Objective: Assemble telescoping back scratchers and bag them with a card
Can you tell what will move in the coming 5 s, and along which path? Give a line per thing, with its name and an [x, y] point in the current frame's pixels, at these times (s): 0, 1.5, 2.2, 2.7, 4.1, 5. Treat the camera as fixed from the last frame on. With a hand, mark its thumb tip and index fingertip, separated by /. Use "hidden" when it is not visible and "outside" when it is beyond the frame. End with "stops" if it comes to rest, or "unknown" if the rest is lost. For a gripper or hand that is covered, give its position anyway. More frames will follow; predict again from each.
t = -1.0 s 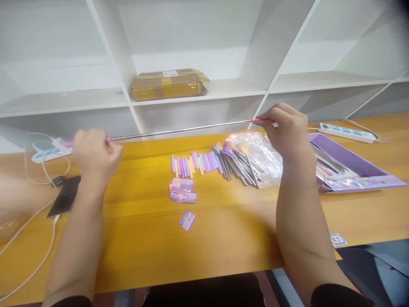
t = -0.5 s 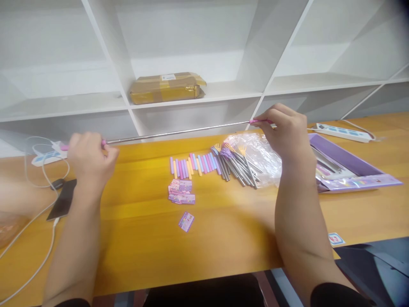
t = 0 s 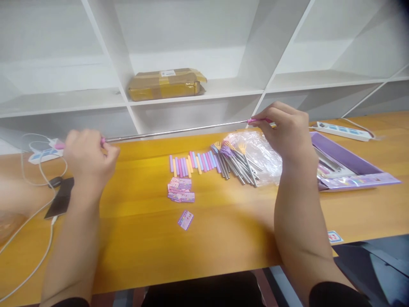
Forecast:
pink telescoping back scratcher: [167, 132] [159, 148] [156, 157] [159, 161] [161, 146] [192, 151]
left hand: [109, 146]/[99, 148] [138, 158]/[135, 160] [150, 164]/[147, 165] [155, 167]/[154, 171] [157, 158]/[159, 150] [188, 170]/[183, 178]
right hand: [251, 119]/[251, 125] [215, 137]/[214, 145] [204, 150]/[200, 160] [197, 156]/[194, 166] [271, 154]/[271, 151] [178, 170]/[174, 172]

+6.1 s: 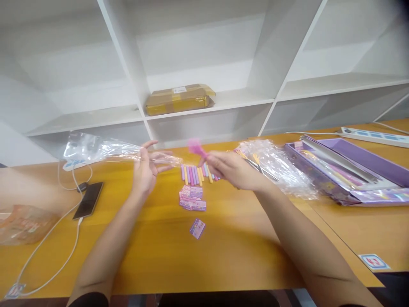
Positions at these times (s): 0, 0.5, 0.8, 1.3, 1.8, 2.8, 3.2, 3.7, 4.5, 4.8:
pink telescoping back scratcher: [204, 156] [197, 168] [197, 169] [197, 172] [188, 161] [166, 156] [158, 160] [158, 154] [180, 153] [177, 151]
clear plastic bag: [118, 151] [120, 148] [121, 146] [120, 147] [110, 149] [134, 155] [146, 157] [152, 149] [174, 145] [171, 143]
left hand: [146, 146]/[157, 142] [134, 141]/[154, 141] [142, 143]/[161, 148] [183, 170]/[182, 164] [169, 156]/[166, 156] [172, 155]/[172, 158] [185, 165]/[186, 166] [185, 168]/[185, 167] [187, 165]/[188, 162] [197, 182]/[192, 168]
right hand: [207, 156]/[208, 171] [200, 168]/[193, 174] [201, 170]/[196, 178] [197, 173]/[187, 164] [202, 164]/[208, 174] [200, 162]/[201, 161] [192, 170]/[199, 168] [195, 183]/[191, 176] [190, 177]/[195, 178] [189, 176]/[194, 176]

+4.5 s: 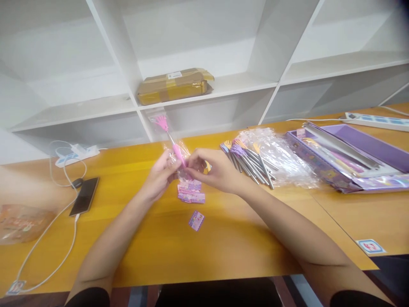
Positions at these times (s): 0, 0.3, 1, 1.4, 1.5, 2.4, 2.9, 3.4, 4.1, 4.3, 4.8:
pink telescoping back scratcher: [174, 145] [171, 143] [168, 138] [170, 141] [170, 141] [172, 151] [170, 188] [169, 191] [175, 192] stops
clear plastic bag: [167, 136] [164, 134] [154, 116] [161, 124] [160, 125] [165, 132] [171, 180] [170, 181] [175, 185] stops
left hand: [182, 157]/[183, 155] [193, 175]/[188, 161] [189, 168]/[191, 154] [189, 174]/[191, 160] [188, 175]/[191, 160] [179, 165]/[178, 161] [176, 156]/[171, 154] [174, 155]/[168, 163] [183, 166]/[173, 150] [182, 166]/[178, 152] [183, 166]/[181, 154]
right hand: [185, 171]/[191, 171] [185, 169]/[190, 169] [183, 169]/[199, 171] [185, 173]/[197, 179] [186, 174]/[199, 180] [185, 186]/[192, 191] [174, 221]/[177, 223] [170, 219]/[179, 215] [186, 165]/[188, 170] [188, 165]/[194, 172] [185, 167]/[188, 164]

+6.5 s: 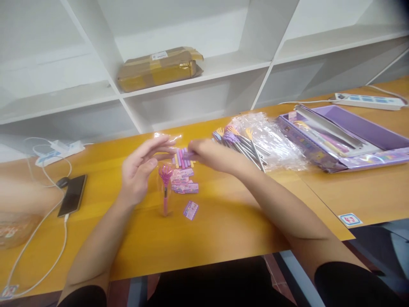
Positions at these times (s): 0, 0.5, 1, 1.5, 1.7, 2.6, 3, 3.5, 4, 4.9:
pink telescoping back scratcher: [166, 188] [169, 189] [169, 192] [169, 191] [169, 189] [171, 187] [173, 182] [172, 184] stops
small purple printed card: [188, 155] [178, 138] [171, 154] [170, 160] [168, 159] [170, 158] [171, 153] stops
left hand: [159, 161]/[168, 139] [149, 163]/[168, 143] [139, 162]/[168, 146] [140, 162]/[169, 141] [150, 159]/[166, 137] [172, 166]/[166, 135] [175, 156]/[176, 146] [177, 158]/[178, 153] [175, 155]/[173, 153] [167, 159]/[169, 154]
right hand: [185, 155]/[195, 159] [188, 142]/[185, 136] [189, 150]/[172, 150] [186, 156]/[165, 157] [181, 161]/[165, 157] [179, 153]/[176, 140] [184, 149]/[180, 153] [183, 157]/[180, 160] [178, 159]/[188, 156] [179, 158]/[180, 152]

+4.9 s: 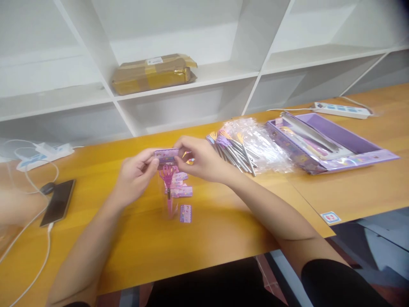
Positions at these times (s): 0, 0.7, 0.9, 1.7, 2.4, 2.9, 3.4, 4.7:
pink telescoping back scratcher: [169, 189] [233, 96] [294, 87] hidden hidden hidden hidden hidden
clear plastic bag: [168, 182] [241, 82] [297, 74] hidden hidden hidden hidden hidden
small purple printed card: [166, 157] [268, 36] [304, 39] hidden hidden hidden hidden hidden
metal telescoping rod with orange claw: hidden hidden hidden hidden [251, 157] [257, 150] [254, 151] [205, 121]
orange handle sleeve: hidden [169, 161] [169, 161] [169, 161] [169, 161] [169, 161] [169, 161] [148, 150]
left hand: [162, 162]/[164, 158] [138, 151]/[139, 136] [140, 153]/[143, 139] [144, 156]/[150, 146] [173, 167]/[169, 151] [170, 174]/[167, 149] [174, 173]/[169, 149] [145, 153]/[150, 147]
right hand: [174, 162]/[174, 156] [224, 110]/[223, 100] [288, 103]/[283, 96] [276, 124]/[275, 130] [246, 142]/[252, 145] [252, 133]/[260, 139] [251, 132]/[259, 138] [233, 95]/[235, 103]

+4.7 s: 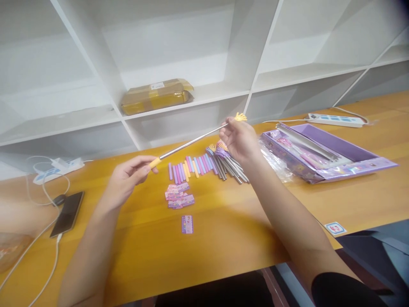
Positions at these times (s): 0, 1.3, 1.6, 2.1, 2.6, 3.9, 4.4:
metal telescoping rod with orange claw: [201, 137] [190, 152] [192, 155] [195, 162] [196, 168] [175, 168] [179, 149]
orange handle sleeve: [152, 164] [139, 172] [142, 176] [160, 178] [166, 182] hidden [140, 159]
left hand: [150, 166]/[155, 161] [147, 171]/[149, 167] [146, 169]/[148, 169] [150, 176]/[158, 173] [157, 177]/[164, 179] [162, 172]/[163, 173] [142, 160]/[144, 159]
right hand: [225, 115]/[228, 121] [208, 133]/[213, 136] [205, 136]/[211, 142] [200, 144]/[210, 151] [196, 154]/[205, 161] [194, 162]/[182, 164] [217, 136]/[207, 140]

